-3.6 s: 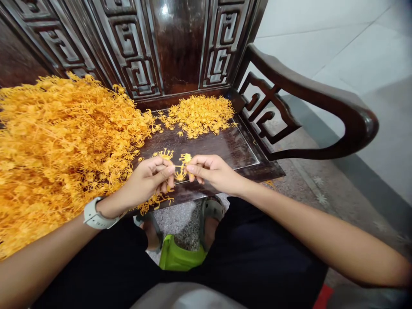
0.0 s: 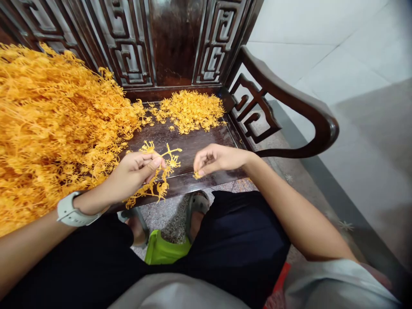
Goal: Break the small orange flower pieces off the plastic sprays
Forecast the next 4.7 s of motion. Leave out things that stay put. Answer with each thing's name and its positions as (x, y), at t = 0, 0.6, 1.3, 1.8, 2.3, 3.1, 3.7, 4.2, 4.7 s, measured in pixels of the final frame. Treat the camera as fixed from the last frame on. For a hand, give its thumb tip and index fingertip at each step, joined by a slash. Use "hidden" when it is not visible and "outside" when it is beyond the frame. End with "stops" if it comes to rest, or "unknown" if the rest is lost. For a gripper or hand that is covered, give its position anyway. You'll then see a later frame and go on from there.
orange plastic flower spray: (158, 173) (162, 174) (170, 190) (166, 181) (172, 184) (170, 203) (173, 194) (162, 170) (153, 185)
small orange flower piece: hidden hidden (230, 119) outside hidden hidden hidden hidden hidden
left hand: (166, 162)/(163, 172) (171, 162)/(170, 171) (176, 195)/(161, 215) (174, 183)/(158, 198) (181, 187)/(165, 200) (177, 205)/(161, 218) (180, 188)/(170, 202) (160, 147)/(167, 148) (146, 138)/(148, 149)
right hand: (199, 169)/(197, 164) (204, 136)/(202, 141) (217, 122)/(219, 134) (225, 116)/(213, 117) (188, 165)/(182, 160) (215, 206)/(216, 203) (196, 155)/(193, 162) (166, 175)/(168, 156) (169, 175)/(171, 172)

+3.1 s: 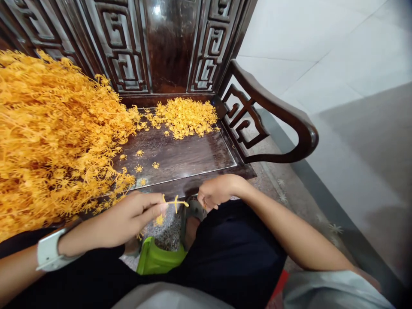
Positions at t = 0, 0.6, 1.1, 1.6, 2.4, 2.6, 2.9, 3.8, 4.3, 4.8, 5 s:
orange plastic flower spray: (162, 209) (165, 199) (154, 175) (145, 190) (154, 173) (140, 204) (142, 190) (158, 188) (158, 206) (154, 191) (152, 189)
small orange flower piece: hidden hidden hidden hidden (207, 153) (229, 136) (201, 180) hidden hidden hidden hidden
left hand: (169, 211)/(153, 224) (172, 193)/(162, 207) (153, 153)/(159, 154) (139, 144)/(141, 155) (147, 157)/(147, 159) (143, 167)/(143, 170) (139, 162)/(140, 166) (156, 161)/(156, 169) (167, 193)/(141, 210) (150, 169)/(139, 181) (153, 170)/(137, 184)
right hand: (207, 211)/(208, 208) (188, 161)/(186, 168) (159, 180)/(161, 161) (161, 180)/(164, 177) (215, 122)/(221, 133) (222, 132)/(232, 139) (203, 175)/(195, 179) (168, 180)/(176, 186) (203, 180)/(203, 186) unknown

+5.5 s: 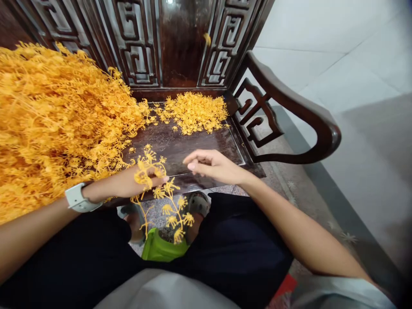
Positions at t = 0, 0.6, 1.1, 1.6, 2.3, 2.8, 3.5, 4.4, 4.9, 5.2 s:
orange plastic flower spray: (161, 191) (161, 204) (162, 186) (166, 179) (174, 170) (166, 209) (159, 199) (169, 186) (147, 194) (151, 197)
small orange flower piece: hidden hidden hidden hidden (213, 139) (211, 147) (209, 154) hidden hidden hidden
small orange flower piece: hidden hidden hidden hidden hidden hidden hidden (199, 174) (203, 105) (206, 53)
left hand: (169, 181)/(156, 190) (154, 190)/(152, 198) (159, 179)/(152, 188) (162, 180)/(144, 185) (162, 179)/(144, 189) (155, 197)/(140, 208) (156, 186)/(142, 194) (161, 189)/(145, 196) (143, 186)/(127, 193) (145, 188)/(132, 194)
right hand: (186, 173)/(183, 167) (187, 221)/(194, 220) (165, 204)/(164, 162) (181, 158)/(195, 167) (200, 133)/(206, 145) (244, 114)/(246, 127) (204, 155)/(206, 158) (185, 158)/(188, 157) (205, 195)/(202, 193) (232, 115)/(208, 124)

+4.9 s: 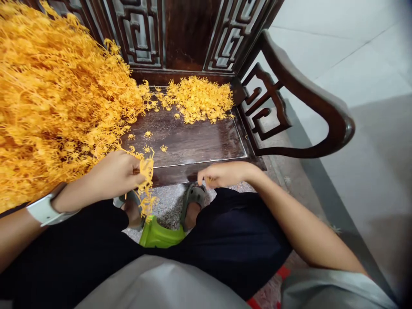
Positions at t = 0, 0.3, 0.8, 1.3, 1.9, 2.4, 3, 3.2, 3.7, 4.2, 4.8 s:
orange plastic flower spray: (147, 182) (152, 186) (156, 190) (181, 170) (177, 171) (174, 190) (154, 189) (162, 195) (161, 189) (174, 181) (160, 179)
small orange flower piece: (214, 86) (223, 18) hidden hidden hidden hidden hidden hidden hidden hidden hidden
small orange flower piece: hidden hidden hidden hidden (232, 124) (264, 88) (235, 94) (244, 26) hidden hidden hidden
left hand: (143, 174)/(126, 180) (144, 176)/(132, 181) (155, 179)/(140, 186) (174, 168)/(147, 174) (177, 159)/(144, 162) (172, 164)/(141, 168) (159, 166)/(133, 177) (164, 172)/(140, 179) (164, 169)/(142, 172) (174, 166)/(154, 177) (167, 163)/(145, 174)
right hand: (206, 185)/(203, 183) (246, 99)/(215, 110) (170, 185)/(164, 172) (219, 127)/(221, 134) (233, 106)/(232, 117) (275, 85)/(274, 98) (227, 109)/(212, 114) (247, 88)/(226, 99) (178, 175)/(174, 160) (185, 141)/(175, 150) (177, 161)/(182, 153)

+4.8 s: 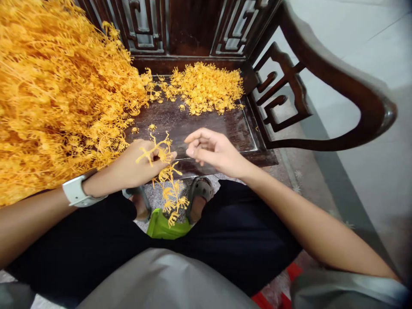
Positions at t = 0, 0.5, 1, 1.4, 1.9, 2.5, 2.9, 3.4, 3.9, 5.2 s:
orange plastic flower spray: (166, 173) (173, 157) (106, 115) (144, 112) (181, 140) (189, 132) (136, 128) (151, 140) (169, 163) (149, 143)
small orange flower piece: hidden hidden (219, 165) outside hidden hidden hidden hidden hidden hidden
small orange flower piece: hidden hidden hidden hidden hidden (247, 130) (213, 87) (172, 37) hidden hidden
left hand: (173, 156)/(150, 167) (173, 154)/(151, 164) (105, 83)/(96, 95) (139, 88)/(133, 102) (171, 112)/(164, 120) (171, 110)/(157, 118) (133, 101)/(129, 100) (156, 110)/(157, 120) (178, 144)/(171, 154) (168, 110)/(161, 126)
right hand: (184, 153)/(189, 145) (193, 140)/(205, 157) (220, 173)/(231, 180) (278, 74)/(245, 86) (205, 136)/(205, 143) (264, 104)/(263, 109) (225, 178)/(230, 180) (205, 125)/(198, 130) (188, 151)/(193, 162) (263, 80)/(253, 71)

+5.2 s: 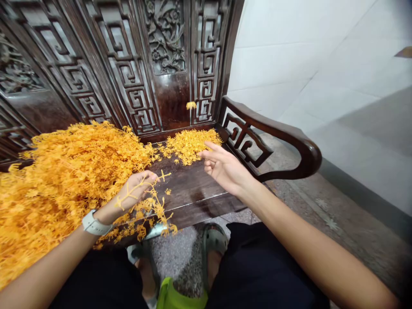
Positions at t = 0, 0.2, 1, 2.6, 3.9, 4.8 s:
orange plastic flower spray: (149, 199) (150, 202) (161, 188) (160, 191) (156, 197) (170, 192)
left hand: (160, 176)/(158, 185) (160, 177)/(158, 185) (146, 165)/(158, 188) (158, 182)/(150, 201) (153, 199)/(140, 219) (168, 187)/(160, 207)
right hand: (205, 156)/(204, 148) (192, 176)/(194, 169) (190, 167)/(192, 176) (208, 157)/(201, 160) (204, 178)/(212, 189) (184, 183)/(187, 184)

